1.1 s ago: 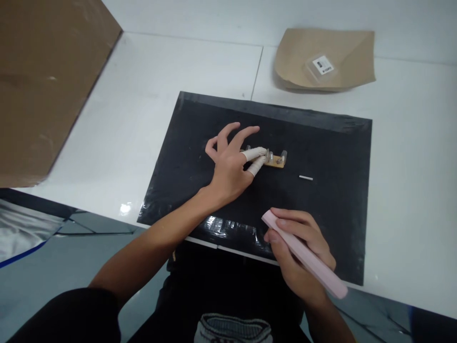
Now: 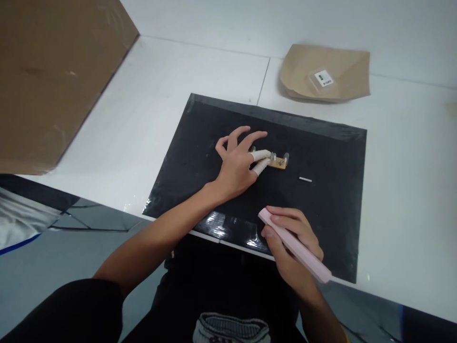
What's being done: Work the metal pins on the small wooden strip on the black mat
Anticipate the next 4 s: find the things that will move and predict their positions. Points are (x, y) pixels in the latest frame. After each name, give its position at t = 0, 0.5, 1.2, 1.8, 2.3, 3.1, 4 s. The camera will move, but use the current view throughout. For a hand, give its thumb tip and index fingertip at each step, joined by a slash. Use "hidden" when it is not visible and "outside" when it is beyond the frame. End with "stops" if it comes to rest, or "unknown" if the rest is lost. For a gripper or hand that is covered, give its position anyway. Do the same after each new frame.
left hand: (263, 158)/(269, 158) (263, 158)/(267, 158) (261, 159)/(267, 156) (261, 157)/(265, 156) (263, 156)/(263, 158) (260, 165)/(264, 150) (258, 164)/(271, 148)

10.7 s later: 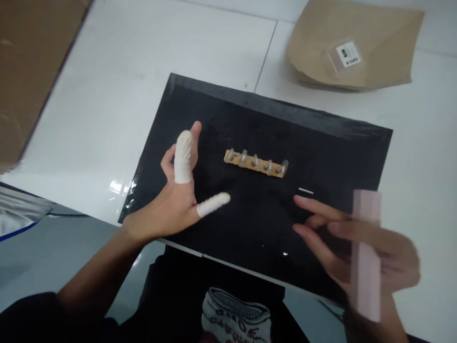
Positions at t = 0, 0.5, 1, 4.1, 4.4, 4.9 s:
pink nail buffer stick: (366, 254) (382, 189) (372, 193) (292, 286) (294, 278) (333, 226)
left hand: (226, 203)/(193, 134) (230, 99)/(231, 51) (236, 105)/(222, 47) (278, 317)/(318, 205) (211, 171)/(213, 139) (229, 169)/(233, 154)
right hand: (296, 231)/(314, 230) (304, 187)/(361, 176) (321, 181)/(358, 176) (265, 327)/(254, 321) (289, 277)/(248, 275) (355, 204)/(284, 220)

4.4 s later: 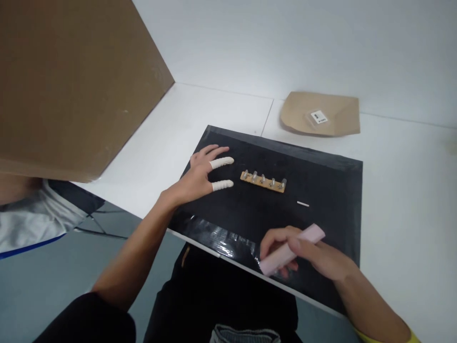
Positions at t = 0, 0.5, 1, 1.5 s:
pink nail buffer stick: (292, 250) (315, 213) (315, 205) (314, 208)
left hand: (232, 184)/(234, 163) (243, 185)/(247, 174) (244, 179)/(247, 176) (243, 176)/(242, 176)
right hand: (286, 240)/(260, 259) (321, 195)/(285, 216) (291, 210)/(287, 203) (288, 216)/(287, 204)

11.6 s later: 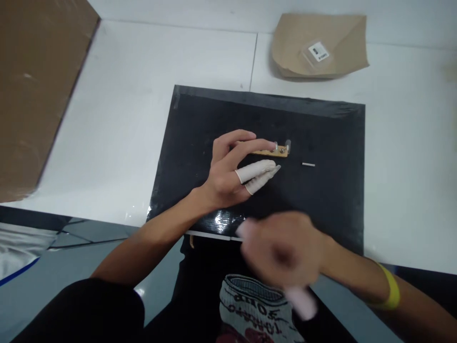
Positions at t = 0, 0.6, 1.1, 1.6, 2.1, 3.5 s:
pink nail buffer stick: (277, 270) (287, 227) (285, 229) (281, 228) stops
clear nail tip on metal pin: (277, 169) (245, 139) (247, 143) (243, 143) stops
left hand: (273, 171)/(271, 169) (242, 142)/(244, 142) (243, 147)/(243, 145) (240, 155)/(243, 135) (239, 155)/(239, 146) (237, 140)/(236, 138)
right hand: (258, 226)/(266, 205) (264, 206)/(258, 206) (262, 211)/(258, 209) (259, 213)/(254, 210) stops

